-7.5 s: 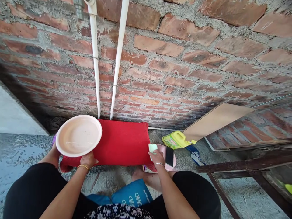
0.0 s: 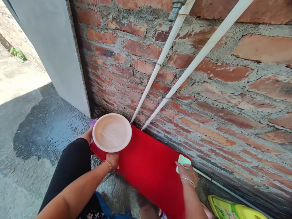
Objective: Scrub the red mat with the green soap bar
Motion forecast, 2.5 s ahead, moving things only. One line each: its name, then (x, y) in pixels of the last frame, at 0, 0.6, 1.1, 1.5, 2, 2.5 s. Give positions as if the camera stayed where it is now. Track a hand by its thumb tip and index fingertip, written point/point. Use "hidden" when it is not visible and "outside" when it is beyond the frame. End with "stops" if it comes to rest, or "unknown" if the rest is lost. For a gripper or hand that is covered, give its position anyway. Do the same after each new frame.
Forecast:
pale green soap bar: hidden (149, 144) (194, 178) (137, 144) (180, 174) (160, 165)

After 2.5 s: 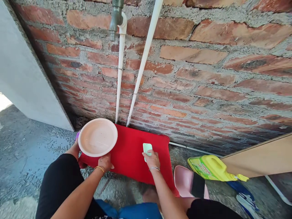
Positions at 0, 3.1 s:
pale green soap bar: (147, 150) (148, 163)
left hand: (111, 168)/(110, 159) (152, 170)/(148, 161)
right hand: (144, 153)/(147, 152) (158, 173)/(157, 171)

